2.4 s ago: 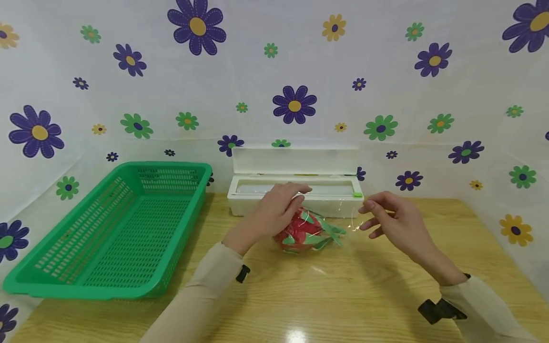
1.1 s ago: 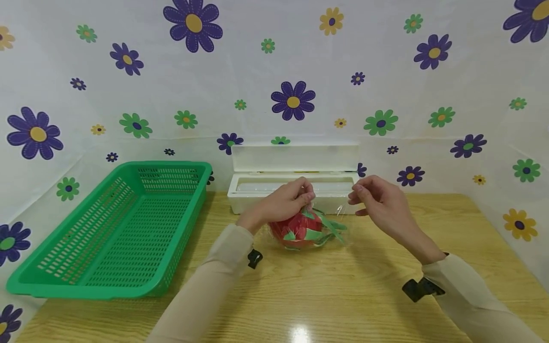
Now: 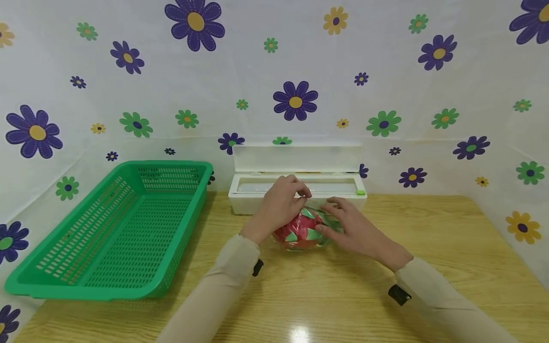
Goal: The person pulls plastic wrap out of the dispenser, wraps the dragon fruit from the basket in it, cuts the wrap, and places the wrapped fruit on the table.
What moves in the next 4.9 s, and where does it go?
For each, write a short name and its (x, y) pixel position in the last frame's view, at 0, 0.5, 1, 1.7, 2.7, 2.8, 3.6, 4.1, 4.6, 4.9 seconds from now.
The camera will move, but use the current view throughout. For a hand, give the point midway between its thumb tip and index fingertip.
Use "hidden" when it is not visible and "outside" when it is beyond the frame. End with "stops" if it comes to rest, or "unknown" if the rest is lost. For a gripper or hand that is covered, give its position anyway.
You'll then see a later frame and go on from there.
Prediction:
left hand: (298, 197) (296, 203) (268, 211) (266, 220) (265, 220) (265, 220) (265, 222) (266, 220) (266, 214) (276, 209)
right hand: (308, 214) (307, 225) (313, 229) (318, 227) (323, 228) (327, 225) (320, 217) (324, 212) (338, 210) (353, 200)

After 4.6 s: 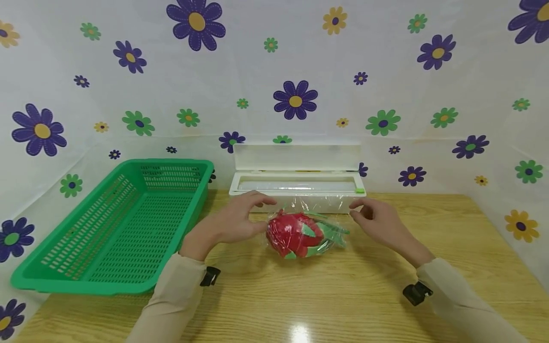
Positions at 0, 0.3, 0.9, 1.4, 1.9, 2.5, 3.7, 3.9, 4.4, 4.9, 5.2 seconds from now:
clear plastic wrap sheet: (309, 219) (313, 219) (319, 227) stops
left hand: (266, 212) (276, 207) (319, 189) (337, 188) (345, 191) (345, 188) (343, 187) (343, 186) (331, 184) (327, 189) (326, 190)
right hand: (338, 209) (352, 199) (340, 189) stops

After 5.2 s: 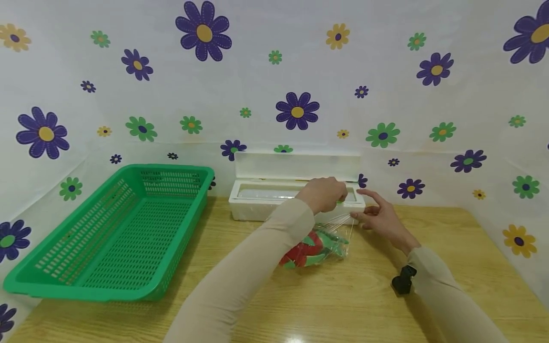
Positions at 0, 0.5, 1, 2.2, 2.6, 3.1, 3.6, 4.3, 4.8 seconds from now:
small green slide cutter: hidden hidden hidden (338, 202) (334, 203) (326, 202) (322, 202) (314, 201) (309, 200)
left hand: (326, 200) (326, 200) (326, 200) (323, 198) (320, 199) (312, 199) (308, 200) (303, 200) (298, 201)

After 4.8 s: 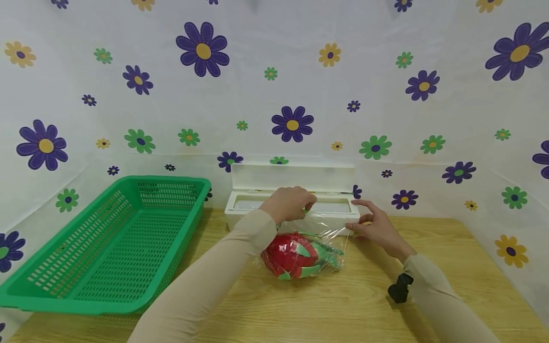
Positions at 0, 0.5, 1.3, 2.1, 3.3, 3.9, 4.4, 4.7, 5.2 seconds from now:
small green slide cutter: (305, 210) (300, 210) (296, 209) (295, 209) (291, 209) stops

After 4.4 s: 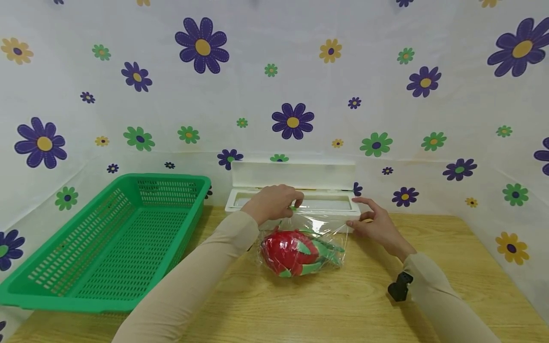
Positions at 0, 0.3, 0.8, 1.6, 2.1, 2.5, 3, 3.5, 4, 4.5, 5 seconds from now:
small green slide cutter: (292, 208) (291, 208) (290, 208) (286, 207) (285, 207) (284, 208) (283, 207) (282, 207) stops
left hand: (284, 209) (285, 209) (285, 209) (280, 209) (280, 209) (279, 209) (279, 209) (277, 209) (275, 209) stops

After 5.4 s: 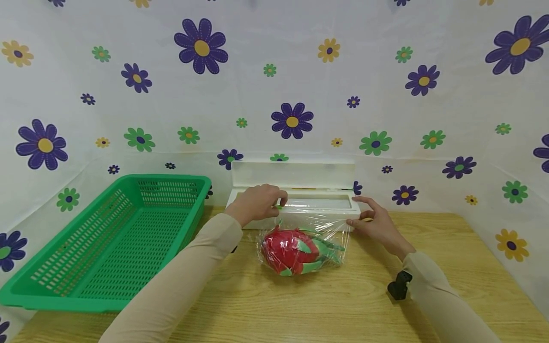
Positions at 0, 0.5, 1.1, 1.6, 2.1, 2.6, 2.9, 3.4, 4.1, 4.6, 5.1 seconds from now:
small green slide cutter: (278, 208) (277, 207) (275, 207) (273, 206) (272, 207) (270, 207) (270, 207) (268, 206) (266, 206) stops
left hand: (272, 208) (271, 208) (269, 208) (268, 208) (266, 208) (265, 208) (264, 208) (263, 208) (260, 208) stops

